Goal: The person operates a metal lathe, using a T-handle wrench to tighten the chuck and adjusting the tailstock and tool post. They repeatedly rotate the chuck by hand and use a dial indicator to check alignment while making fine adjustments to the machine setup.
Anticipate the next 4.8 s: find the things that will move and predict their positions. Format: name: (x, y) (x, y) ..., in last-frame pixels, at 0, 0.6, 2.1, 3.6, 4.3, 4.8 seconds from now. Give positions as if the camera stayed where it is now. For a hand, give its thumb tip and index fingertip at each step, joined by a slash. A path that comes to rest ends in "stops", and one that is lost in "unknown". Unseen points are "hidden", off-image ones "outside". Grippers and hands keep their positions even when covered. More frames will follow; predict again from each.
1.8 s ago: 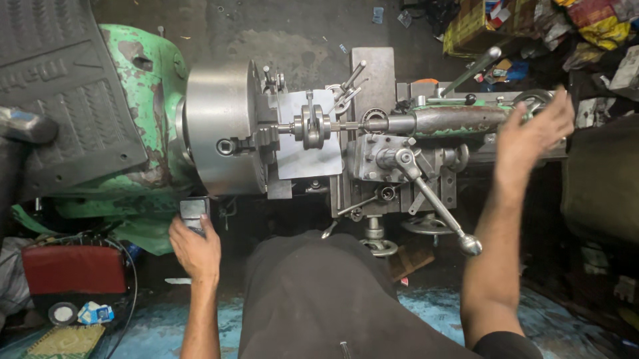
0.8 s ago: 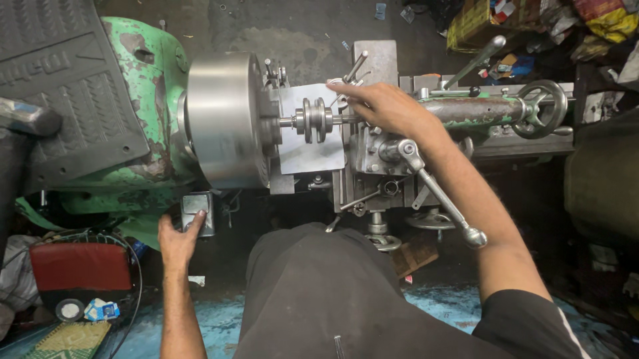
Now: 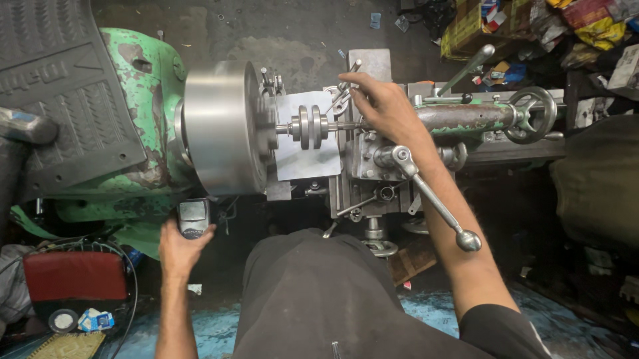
left hand: (214, 228)/(177, 217) (248, 207)/(238, 207) (213, 66)/(216, 59) (196, 63)/(209, 57) (194, 140)/(171, 131) (249, 197)/(248, 189)
right hand: (351, 95)/(342, 75) (359, 93)/(350, 83) (421, 97)/(421, 89) stops

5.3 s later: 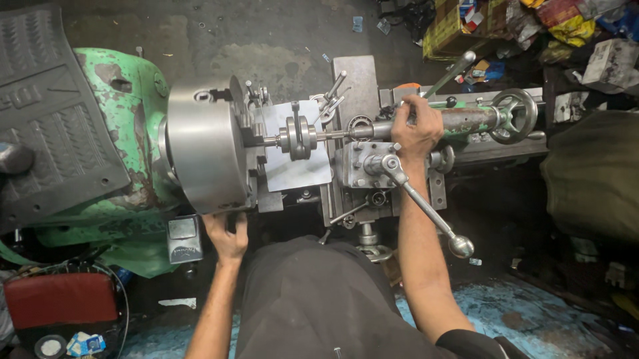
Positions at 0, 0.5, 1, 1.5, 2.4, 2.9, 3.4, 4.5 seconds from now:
long-handled sledgehammer: (8, 165) (8, 165) (8, 165) (8, 165) (8, 165) (8, 165) outside (504, 147)
left hand: (241, 215)/(235, 206) (196, 186)/(185, 173) (197, 185)/(211, 189) (132, 235)/(123, 236) (233, 189)/(181, 169) (36, 268)/(3, 277) (68, 272)/(58, 286) (211, 142)/(202, 129)
right hand: (406, 105)/(407, 99) (449, 116)/(450, 100) (318, 214)/(309, 179) (308, 207)/(304, 195) (419, 215)/(457, 218) (474, 216)/(504, 210) (377, 257)/(391, 258) (570, 132)/(568, 110)

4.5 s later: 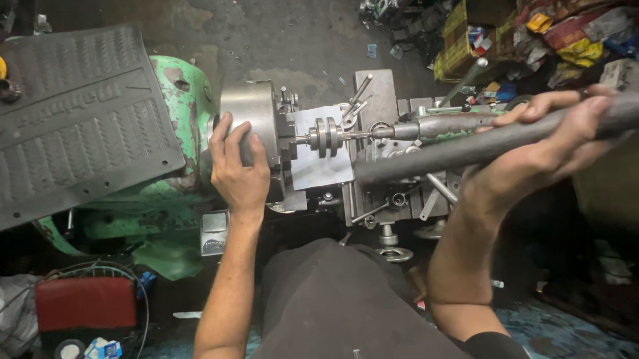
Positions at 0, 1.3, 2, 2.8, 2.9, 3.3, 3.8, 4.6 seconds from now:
long-handled sledgehammer: (519, 138) (73, 173) (84, 180) stops
spoked tailstock handwheel: (519, 106) (519, 106) (530, 116) stops
left hand: (253, 136)/(247, 125) (113, 231)/(73, 219) (228, 233)/(198, 231) (215, 228)/(197, 226) (217, 229)/(195, 228) (225, 234)/(193, 228) (237, 233)/(204, 226) (243, 231)/(209, 219)
right hand: (577, 114)/(575, 99) (537, 134)/(548, 123) (539, 107)/(549, 97) (366, 117)/(346, 99) (363, 117)/(342, 98) (361, 116)/(342, 96) (359, 124)/(334, 105) (495, 187)/(505, 183)

